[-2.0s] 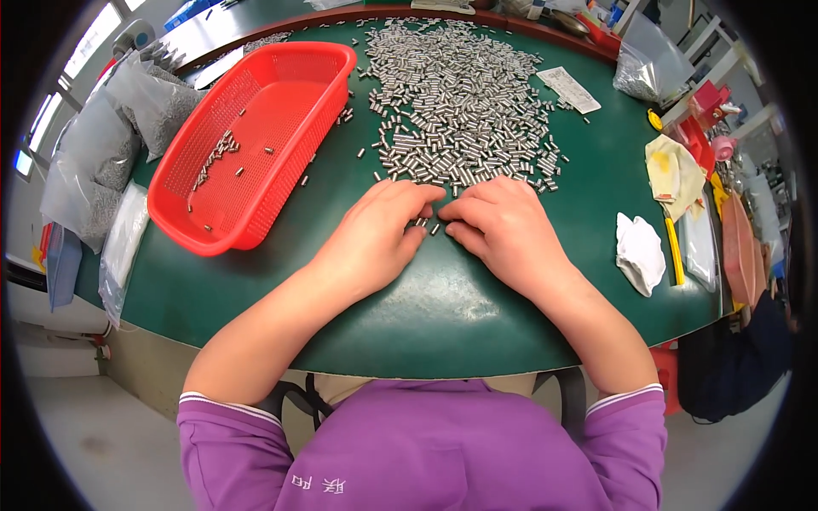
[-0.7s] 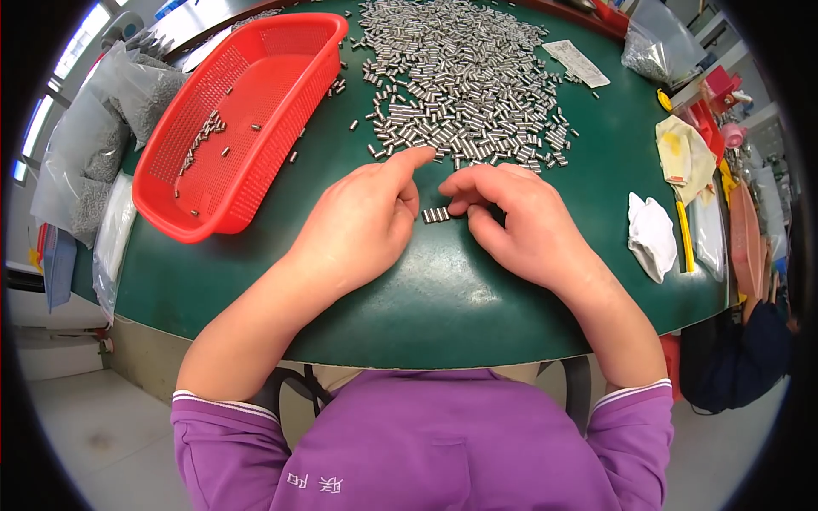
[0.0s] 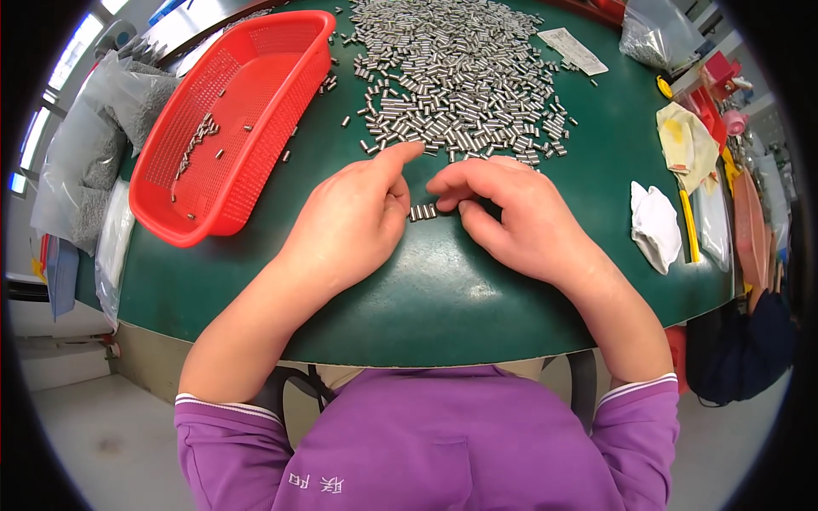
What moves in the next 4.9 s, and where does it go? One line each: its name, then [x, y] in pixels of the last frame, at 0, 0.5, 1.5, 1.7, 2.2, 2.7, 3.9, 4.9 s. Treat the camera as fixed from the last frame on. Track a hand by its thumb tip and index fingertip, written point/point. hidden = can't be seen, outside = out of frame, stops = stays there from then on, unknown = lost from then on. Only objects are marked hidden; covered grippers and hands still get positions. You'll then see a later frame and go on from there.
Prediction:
small bunch of metal sleeves: [423, 211] [428, 211] [438, 209] [438, 209] [436, 209] [437, 226] stops
left hand: [383, 202]/[415, 148] [385, 203]/[418, 149] [393, 204]/[427, 152] [399, 202]/[434, 150] [422, 211]/[431, 142] [423, 234]/[440, 151] [420, 225]/[429, 146] [422, 235]/[441, 162]
right hand: [470, 205]/[443, 186] [467, 203]/[450, 186] [562, 85]/[563, 79] [574, 62]/[577, 54] [453, 209]/[456, 199] [451, 234]/[457, 218] [464, 222]/[459, 217] [458, 223]/[457, 214]

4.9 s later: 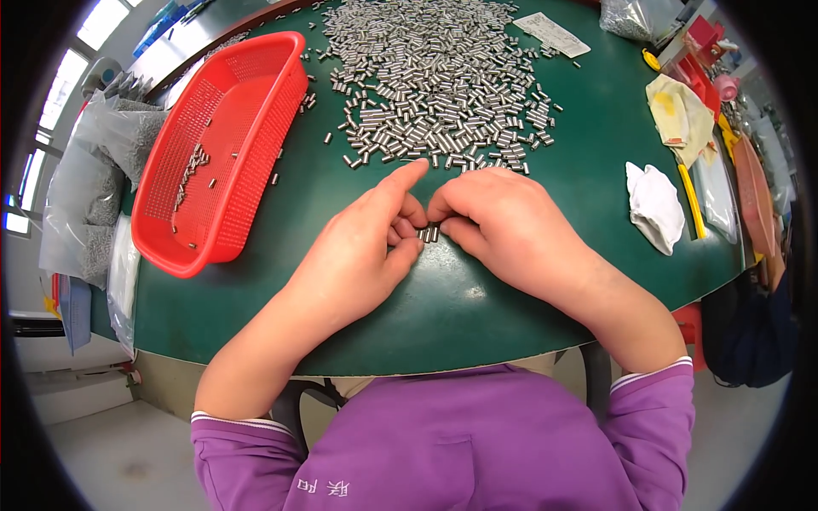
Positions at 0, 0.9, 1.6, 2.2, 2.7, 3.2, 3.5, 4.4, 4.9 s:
small bunch of metal sleeves: [428, 234] [422, 244] [424, 244] [422, 247] [419, 222] [420, 211] [427, 214] [418, 211] [416, 203]
left hand: [413, 242]/[423, 168] [410, 258]/[423, 176] [411, 258]/[422, 174] [411, 259]/[415, 178] [415, 230]/[403, 162] [418, 219]/[403, 168] [418, 217]/[407, 174] [416, 216]/[419, 197] [413, 214]/[406, 174]
right hand: [448, 226]/[446, 217] [443, 249]/[448, 235] [438, 254]/[439, 234] [443, 257]/[439, 237] [434, 229]/[435, 215] [431, 218]/[433, 205] [432, 220]/[428, 203] [442, 213]/[444, 198] [446, 210]/[424, 161]

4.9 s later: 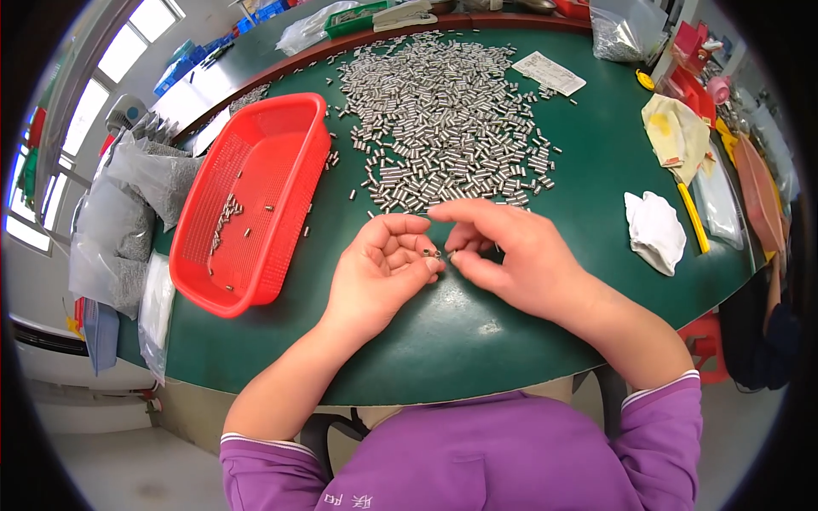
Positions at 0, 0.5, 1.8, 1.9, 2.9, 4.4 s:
small bunch of metal sleeves: [432, 253] [443, 271] [444, 273] [444, 272] [445, 275] [445, 266]
left hand: [431, 261]/[423, 226] [436, 279]/[432, 265] [432, 280]/[426, 261] [431, 282]/[425, 261] [432, 285]/[430, 271] [434, 274]/[433, 264]
right hand: [459, 257]/[437, 217] [454, 277]/[437, 247] [454, 279]/[433, 241] [454, 278]/[433, 241] [458, 283]/[461, 272] [454, 275]/[455, 258]

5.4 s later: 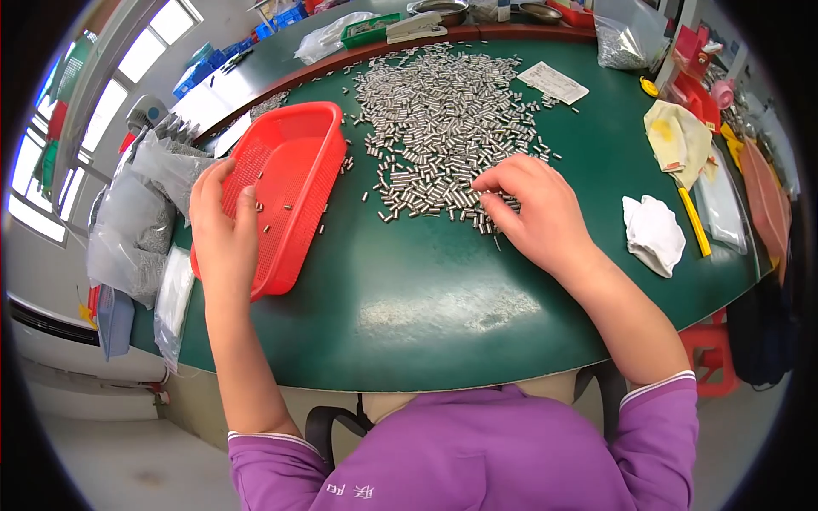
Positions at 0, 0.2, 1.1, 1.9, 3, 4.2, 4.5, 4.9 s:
small bunch of metal sleeves: hidden hidden [453, 225] [449, 245] [451, 249] [453, 250] stops
left hand: [244, 186]/[236, 162] [350, 211]/[353, 177] [443, 237]/[452, 193] [441, 255]/[449, 209] [435, 255]/[430, 244] [443, 261]/[450, 209] [443, 259]/[448, 206] [437, 264]/[445, 208]
right hand: [487, 198]/[486, 190] [490, 205]/[488, 196] [473, 230]/[469, 219] [471, 250]/[468, 241] [468, 252]/[470, 245] [473, 251]/[460, 233] [471, 254]/[453, 233] [477, 253]/[453, 236]

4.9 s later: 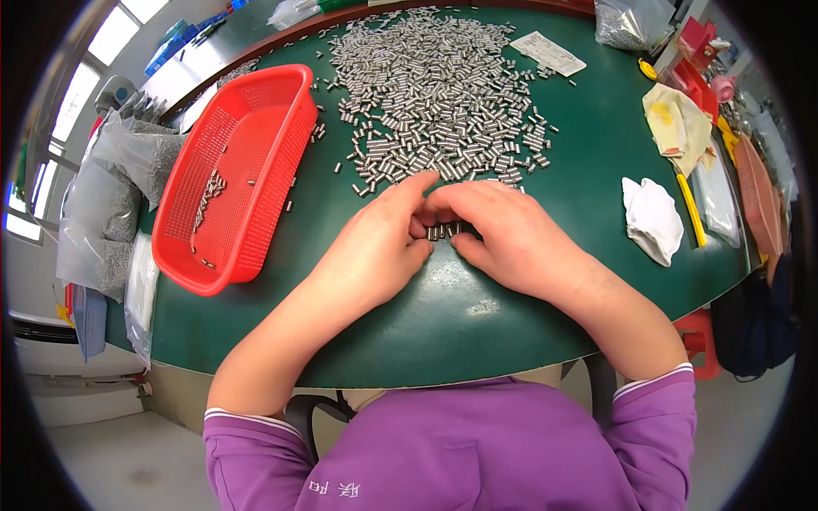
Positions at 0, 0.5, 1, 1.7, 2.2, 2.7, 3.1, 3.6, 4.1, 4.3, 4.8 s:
single metal sleeve: hidden hidden hidden hidden [487, 148] [600, 163] stops
left hand: [420, 243]/[429, 180] [397, 232]/[419, 177] [396, 225]/[409, 177] [403, 218]/[409, 180] [391, 224]/[406, 180] [393, 225]/[410, 179] [408, 229]/[418, 176] [423, 240]/[433, 182] [421, 240]/[435, 185] [422, 239]/[436, 185] [425, 246]/[433, 186]
right hand: [465, 232]/[438, 213] [477, 223]/[473, 230] [475, 223]/[465, 224] [454, 236]/[448, 218] [502, 153]/[504, 138] [487, 173]/[489, 163] [459, 227]/[462, 220] [455, 235]/[464, 227] [461, 242]/[473, 233] [460, 247]/[475, 235] [452, 248]/[457, 235]

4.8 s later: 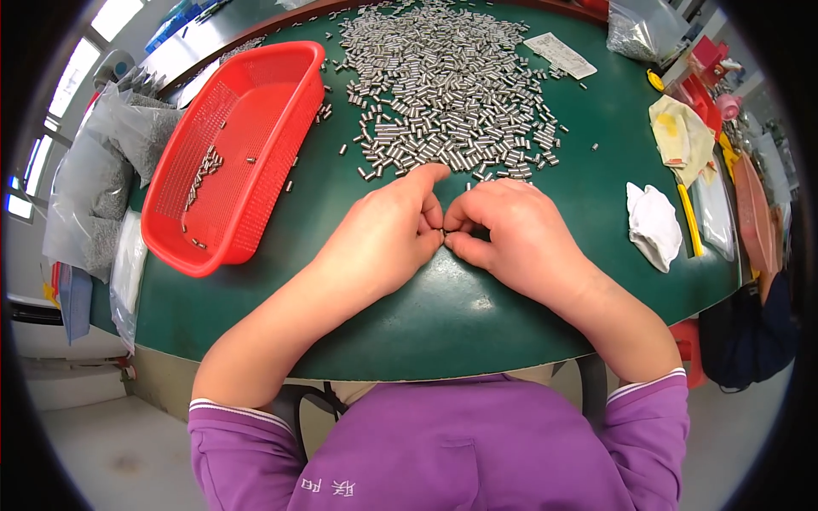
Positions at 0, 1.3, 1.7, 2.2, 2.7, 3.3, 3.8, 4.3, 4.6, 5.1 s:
small bunch of metal sleeves: [444, 234] [443, 238] [441, 238] [443, 195] [430, 173] hidden hidden hidden hidden hidden
left hand: [429, 236]/[440, 175] [424, 250]/[447, 179] [436, 256]/[452, 219] [440, 202]/[446, 192] [422, 160]/[439, 158] [257, 122]/[254, 93] [420, 173]/[445, 133] [418, 198]/[438, 144] [406, 206]/[406, 178] [399, 190]/[415, 158]
right hand: [457, 239]/[463, 226] [465, 246]/[473, 233] [477, 224]/[485, 217] [485, 194]/[494, 187] [480, 193]/[491, 186] [479, 181]/[486, 174] [471, 186]/[476, 168] [455, 198]/[451, 172] [461, 194]/[458, 170] [462, 188]/[452, 169]

